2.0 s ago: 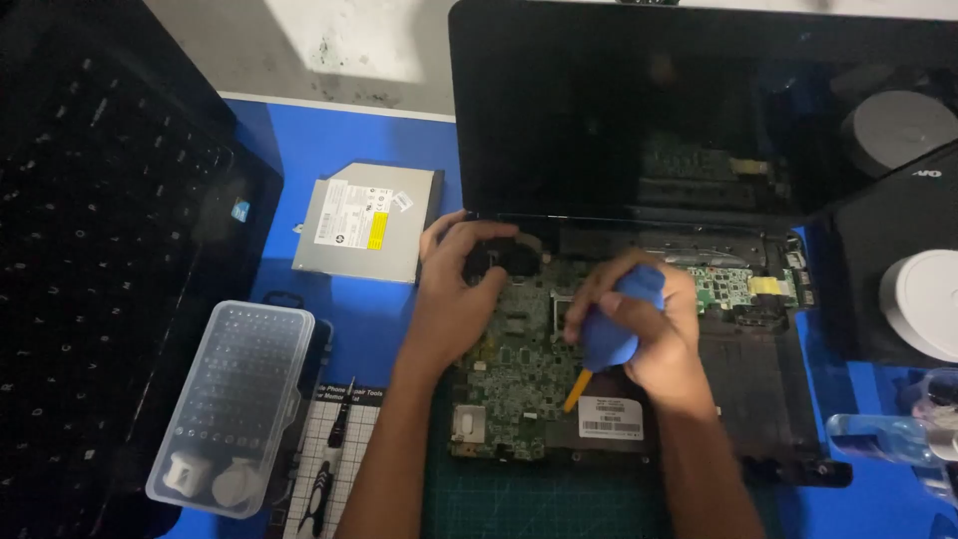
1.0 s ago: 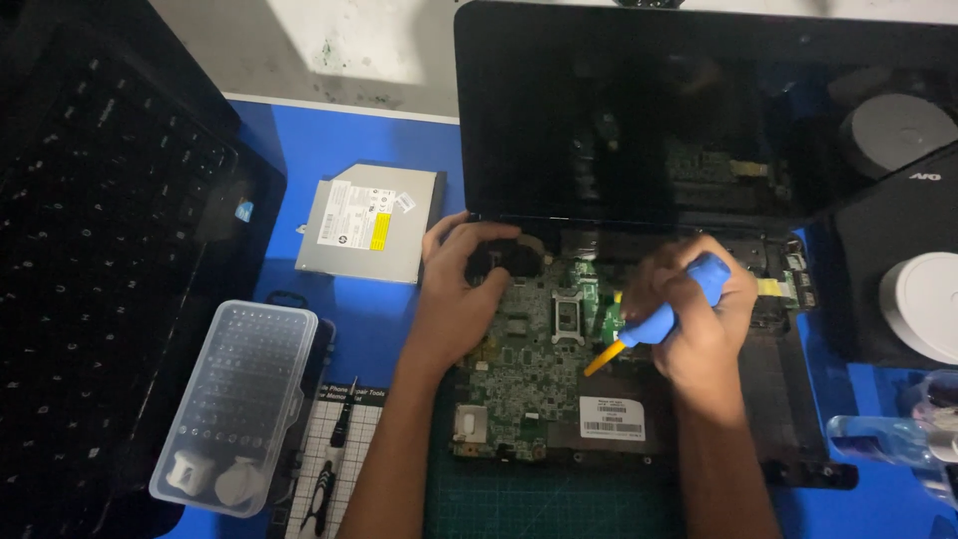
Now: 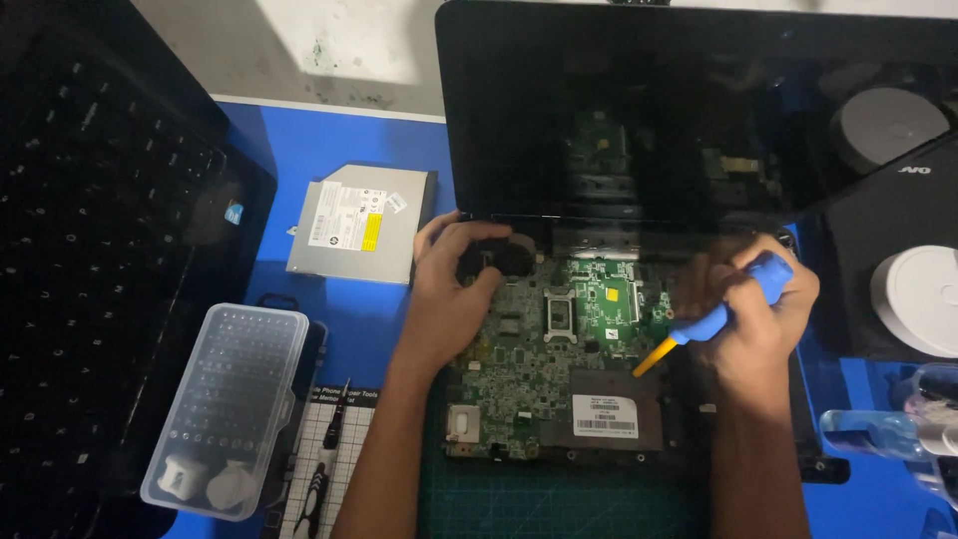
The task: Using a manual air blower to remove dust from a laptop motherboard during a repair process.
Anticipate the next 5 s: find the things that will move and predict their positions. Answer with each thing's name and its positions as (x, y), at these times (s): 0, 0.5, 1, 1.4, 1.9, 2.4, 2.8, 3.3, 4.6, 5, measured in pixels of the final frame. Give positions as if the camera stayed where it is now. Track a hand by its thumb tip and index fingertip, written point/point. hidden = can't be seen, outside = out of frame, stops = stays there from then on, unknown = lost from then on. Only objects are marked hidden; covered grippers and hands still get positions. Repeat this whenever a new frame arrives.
blue air blower with yellow nozzle: (711, 320) (722, 322) (742, 315) (746, 316) (750, 319) (730, 307) (727, 300) (729, 307) (710, 291) (710, 298)
right hand: (711, 274)/(728, 295) (727, 279)/(744, 286) (760, 277)/(762, 287) (762, 272)/(767, 285) (771, 275)/(784, 295) (755, 269)/(753, 285) (753, 267)/(741, 265) (751, 261)/(760, 278) (726, 249)/(723, 251) (724, 250)/(726, 256)

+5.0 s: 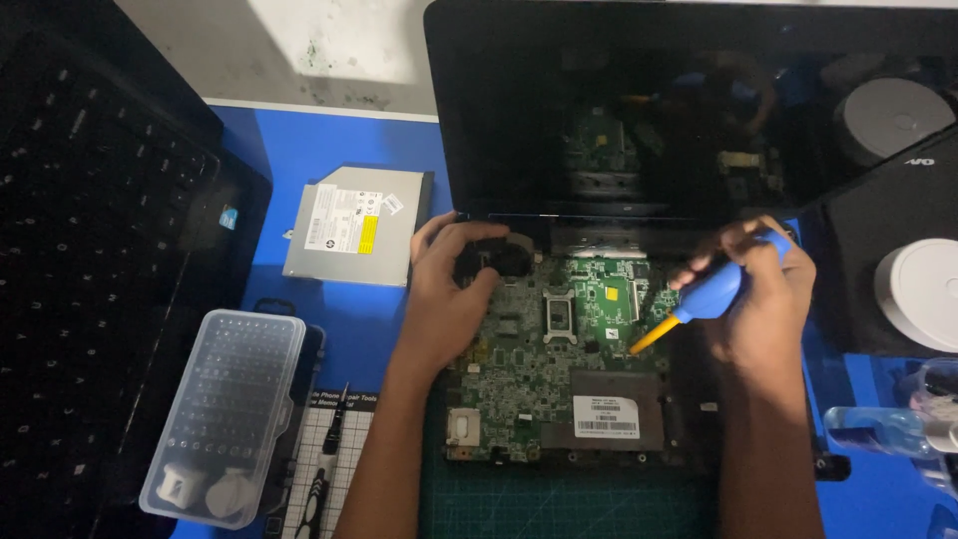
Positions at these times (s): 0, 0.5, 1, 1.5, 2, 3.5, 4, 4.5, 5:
blue air blower with yellow nozzle: (711, 295) (707, 297) (696, 296) (696, 301) (690, 287) (664, 270) (659, 263) (681, 255) (694, 251)
right hand: (725, 247)/(727, 252) (722, 240)/(727, 252) (704, 234)/(719, 253) (698, 231)/(726, 267) (694, 249)/(687, 241) (649, 243)/(655, 242) (642, 238)/(653, 256) (675, 224)/(689, 255) (686, 214)/(688, 270)

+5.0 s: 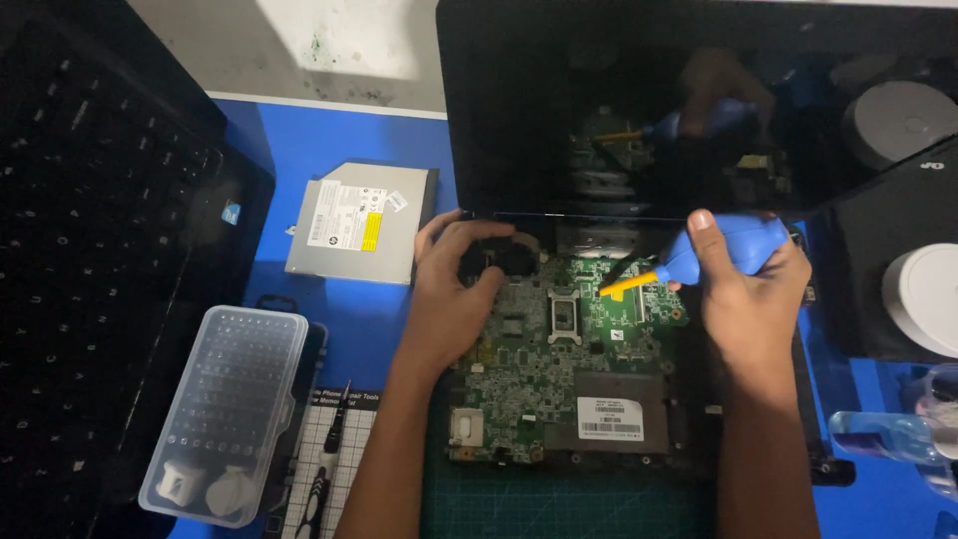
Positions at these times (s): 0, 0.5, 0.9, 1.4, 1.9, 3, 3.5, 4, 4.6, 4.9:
blue air blower with yellow nozzle: (704, 252) (705, 253) (700, 248) (709, 245) (693, 245) (781, 254) (798, 258) (818, 258) (850, 265) (879, 267)
right hand: (696, 214)/(698, 270) (698, 218)/(715, 276) (693, 216)/(698, 239) (702, 214)/(717, 236) (670, 225)/(704, 231) (779, 209)/(823, 245) (794, 214)/(869, 237) (801, 205)/(851, 258) (836, 210)/(880, 266) (867, 215)/(906, 234)

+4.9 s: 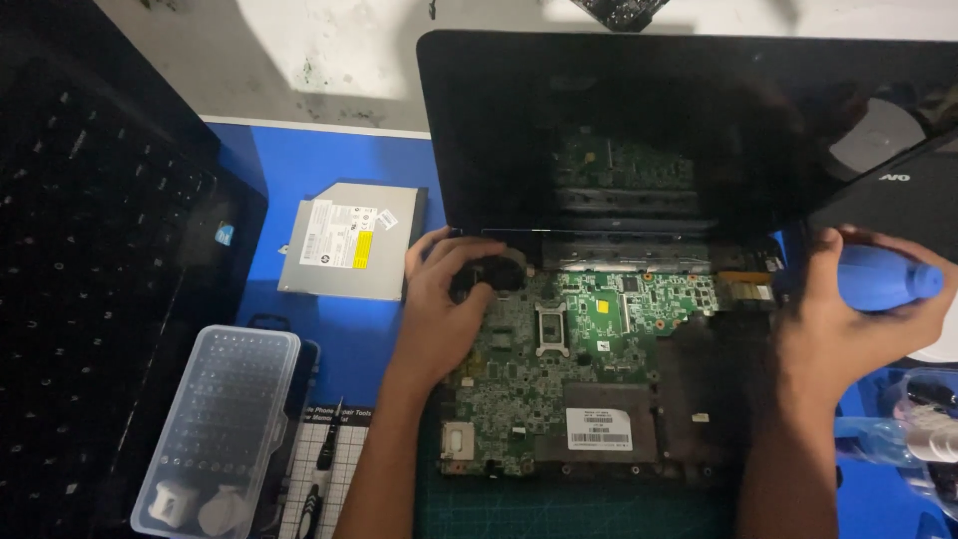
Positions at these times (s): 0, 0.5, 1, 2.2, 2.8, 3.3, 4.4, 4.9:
blue air blower with yellow nozzle: (847, 275) (851, 279) (853, 285) (853, 294) (879, 303) (888, 303) (876, 303) (848, 307)
right hand: (834, 227)/(871, 244) (833, 230)/(875, 258) (837, 235)/(887, 278) (831, 245)/(860, 297) (862, 258)/(893, 294) (870, 258)/(898, 272) (872, 251)/(888, 295) (865, 265)/(888, 282)

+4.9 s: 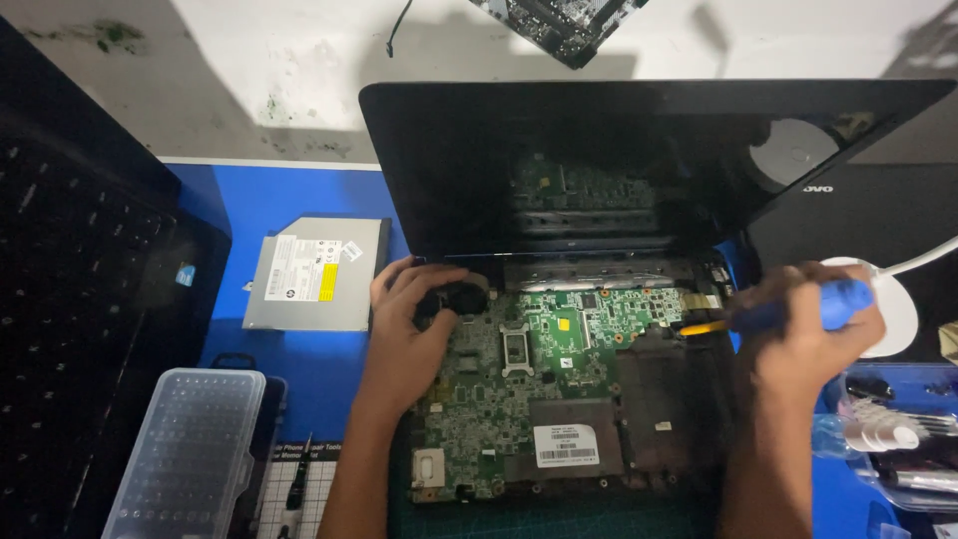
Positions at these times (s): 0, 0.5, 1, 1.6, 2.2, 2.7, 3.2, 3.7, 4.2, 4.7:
blue air blower with yellow nozzle: (783, 311) (775, 313) (785, 309) (801, 313) (740, 296) (735, 294) (737, 299) (760, 281) (744, 273) (756, 277)
right hand: (794, 272)/(814, 286) (769, 272)/(796, 307) (786, 267)/(791, 286) (811, 275)/(816, 293) (753, 250)/(757, 283) (764, 250)/(750, 263) (760, 251)/(763, 281) (794, 273)/(802, 249) (764, 269)/(775, 244) (775, 249)/(792, 250)

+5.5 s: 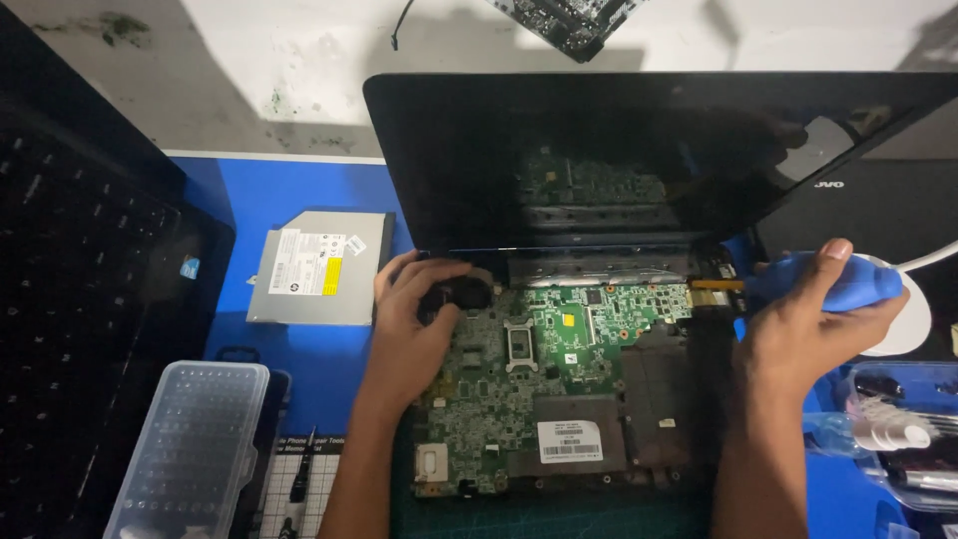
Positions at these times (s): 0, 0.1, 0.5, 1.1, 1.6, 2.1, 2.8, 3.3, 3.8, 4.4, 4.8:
blue air blower with yellow nozzle: (805, 281) (804, 282) (803, 289) (773, 270) (764, 271) (745, 267) (711, 261) (708, 259) (656, 253) (634, 260) (620, 265)
right hand: (846, 248)/(854, 272) (843, 246)/(854, 271) (844, 241)/(839, 285) (799, 270)/(810, 250) (791, 239)/(799, 253) (772, 233)/(780, 249) (725, 222)/(738, 242) (729, 220)/(725, 235) (657, 223)/(657, 245) (636, 235)/(648, 252) (615, 249)/(623, 259)

